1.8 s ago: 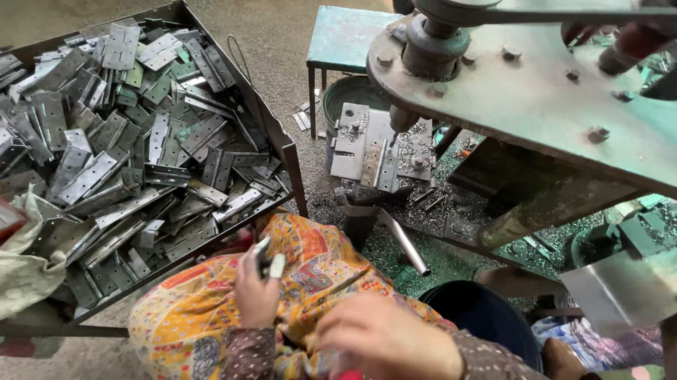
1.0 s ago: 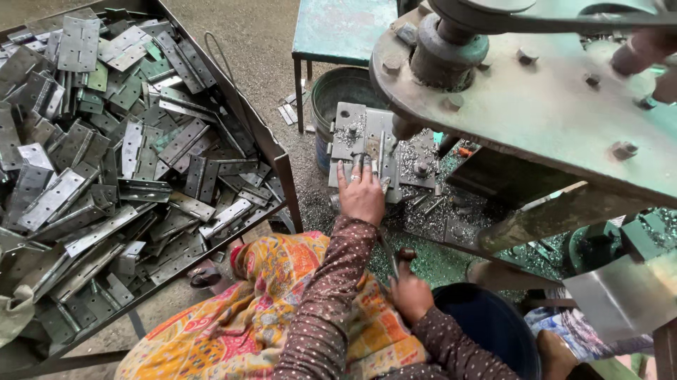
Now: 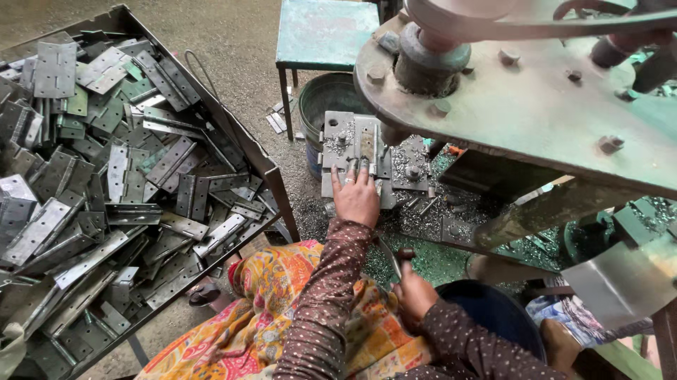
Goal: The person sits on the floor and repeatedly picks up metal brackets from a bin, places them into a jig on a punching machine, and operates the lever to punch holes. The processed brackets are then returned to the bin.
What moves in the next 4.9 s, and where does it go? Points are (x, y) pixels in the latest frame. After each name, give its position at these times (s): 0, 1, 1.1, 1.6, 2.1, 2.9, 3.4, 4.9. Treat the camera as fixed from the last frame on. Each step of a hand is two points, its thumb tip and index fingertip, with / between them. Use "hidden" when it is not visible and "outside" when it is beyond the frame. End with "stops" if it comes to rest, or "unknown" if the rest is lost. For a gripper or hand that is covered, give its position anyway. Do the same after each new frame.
metal machine lever handle: (394, 262) (417, 255) (417, 255) (417, 255) (397, 272) (397, 257) (397, 256) (403, 253)
steel hinge bracket: (372, 149) (402, 206) (395, 212) (365, 182) (375, 185) (371, 166) (373, 158) (372, 139)
left hand: (371, 186)/(369, 183) (380, 222)/(382, 213) (384, 213)/(383, 207) (356, 193)/(344, 174) (381, 212)/(368, 195) (370, 195)/(367, 189) (371, 190)/(369, 184) (233, 233)/(213, 217)
right hand: (393, 285)/(404, 268) (429, 245)/(450, 222) (428, 246)/(451, 223) (416, 249)/(433, 227) (395, 282)/(409, 254) (391, 283)/(406, 267) (390, 281)/(409, 263) (420, 263)/(424, 252)

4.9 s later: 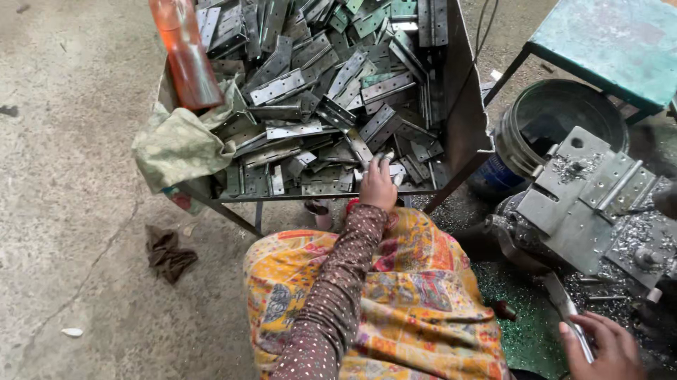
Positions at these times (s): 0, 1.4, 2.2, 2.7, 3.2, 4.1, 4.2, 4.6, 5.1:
metal machine lever handle: (568, 313) (579, 315) (537, 309) (537, 308) (533, 310) (579, 327) stops
steel hinge bracket: (383, 172) (585, 229) (591, 205) (606, 189) (611, 184) (599, 267) (606, 249) (567, 216) (589, 222)
left hand: (392, 180)/(386, 157) (577, 260)/(563, 232) (571, 225)/(567, 214) (576, 221)/(572, 216) (574, 211)/(572, 207) (586, 264)/(581, 261) (601, 261)/(593, 258) (545, 222)/(549, 202) (564, 247)/(565, 227)
right hand: (563, 332)/(574, 325) (538, 326)/(586, 304) (510, 328)/(536, 327) (508, 326)/(538, 329) (507, 329)/(534, 332) (608, 333)/(632, 326) (609, 333)/(629, 325) (610, 330)/(622, 322) (545, 320)/(583, 309)

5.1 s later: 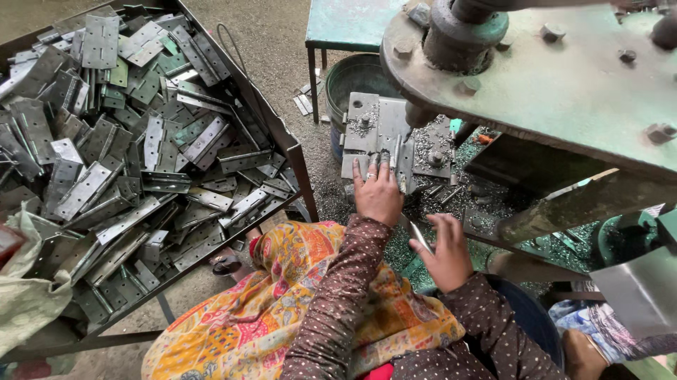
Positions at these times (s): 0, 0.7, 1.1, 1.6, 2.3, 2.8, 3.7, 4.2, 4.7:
metal machine lever handle: (419, 236) (408, 258) (410, 242) (414, 241) (428, 238) (428, 238) (415, 233) (417, 238) (416, 244)
steel hinge bracket: (396, 160) (393, 149) (395, 129) (395, 123) stops
steel hinge bracket: hidden hidden hidden hidden hidden (236, 157) (327, 160) (392, 166) (393, 169)
left hand: (395, 187)/(389, 172) (389, 171)/(387, 165) (395, 161)/(393, 160) (392, 155)/(391, 154) (277, 180)/(265, 169) (246, 166)/(244, 151) (332, 182)/(308, 170) (388, 186)/(384, 176) (389, 184)/(386, 177)
right hand: (416, 248)/(433, 223) (405, 278)/(419, 258) (405, 265)/(423, 248) (407, 265)/(426, 247) (428, 242)/(432, 226) (429, 242)/(433, 231) (414, 239)/(418, 231) (411, 246)/(419, 227) (408, 270)/(427, 247)

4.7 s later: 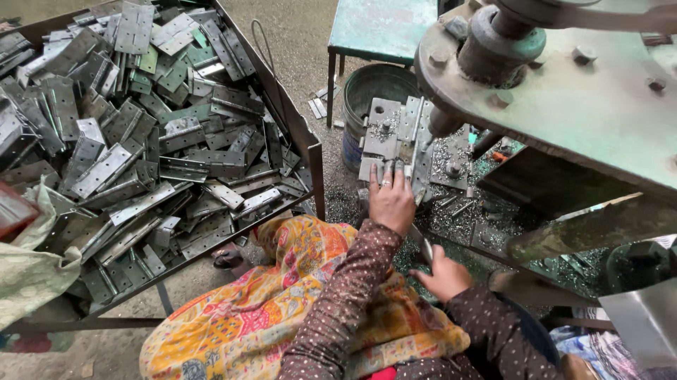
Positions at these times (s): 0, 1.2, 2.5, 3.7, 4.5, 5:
steel hinge bracket: (411, 169) (416, 125) (393, 156) (416, 146) (420, 136) (417, 123)
left hand: (407, 183)/(404, 176) (408, 154)/(407, 153) (409, 170)/(403, 159) (410, 169)/(408, 162) (409, 170)/(407, 165) (407, 160)/(406, 157)
right hand: (415, 272)/(437, 250) (411, 267)/(432, 254) (450, 240)/(471, 222) (416, 267)/(435, 248) (413, 268)/(433, 252) (413, 275)/(433, 254)

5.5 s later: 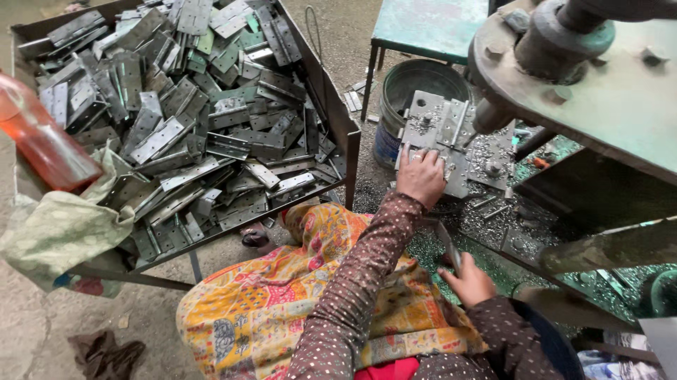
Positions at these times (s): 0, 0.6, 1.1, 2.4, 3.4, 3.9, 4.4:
metal machine lever handle: (452, 251) (471, 228) (478, 223) (455, 258) (448, 258) (450, 258) (474, 241)
steel hinge bracket: hidden hidden (299, 153) (465, 158) (465, 127) (469, 115) (465, 190)
left hand: (437, 168)/(436, 163) (315, 148)/(304, 140) (299, 148)/(284, 148) (451, 187)/(450, 179) (453, 165)/(452, 158) (455, 148)/(453, 148) (450, 205)/(452, 192)
right hand: (441, 268)/(458, 255) (466, 233)/(470, 225) (475, 231)/(475, 227) (444, 284)/(467, 250) (439, 278)/(460, 258) (440, 274)/(458, 262) (475, 242)/(491, 221)

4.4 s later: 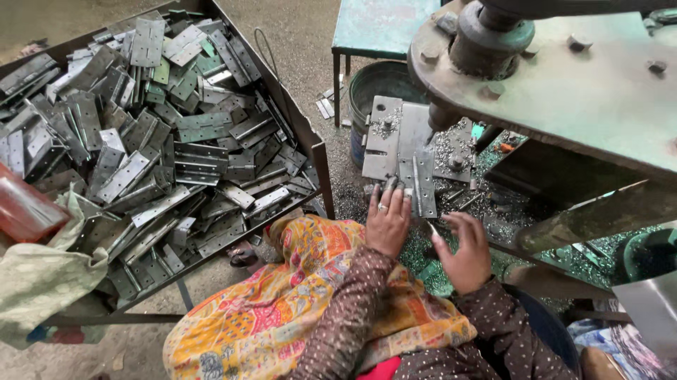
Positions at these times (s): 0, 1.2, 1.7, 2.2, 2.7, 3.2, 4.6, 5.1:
metal machine lever handle: (436, 235) (436, 235) (425, 226) (424, 229) (423, 240) (419, 241) (422, 220) (417, 218)
steel hinge bracket: (418, 185) (408, 151) (407, 139) (406, 142) (406, 142) (407, 123) (407, 117) (407, 117)
left hand: (407, 201)/(407, 188) (412, 190)/(402, 173) (400, 173)/(400, 169) (400, 178)/(399, 168) (400, 174)/(400, 161) (401, 165)/(402, 159) (272, 187)/(267, 172) (277, 189)/(275, 182)
right hand: (434, 233)/(445, 211) (426, 240)/(443, 213) (416, 252)/(434, 226) (415, 255)/(436, 239) (412, 258)/(433, 241) (412, 263)/(431, 243) (445, 227)/(445, 226) (438, 225)/(438, 222)

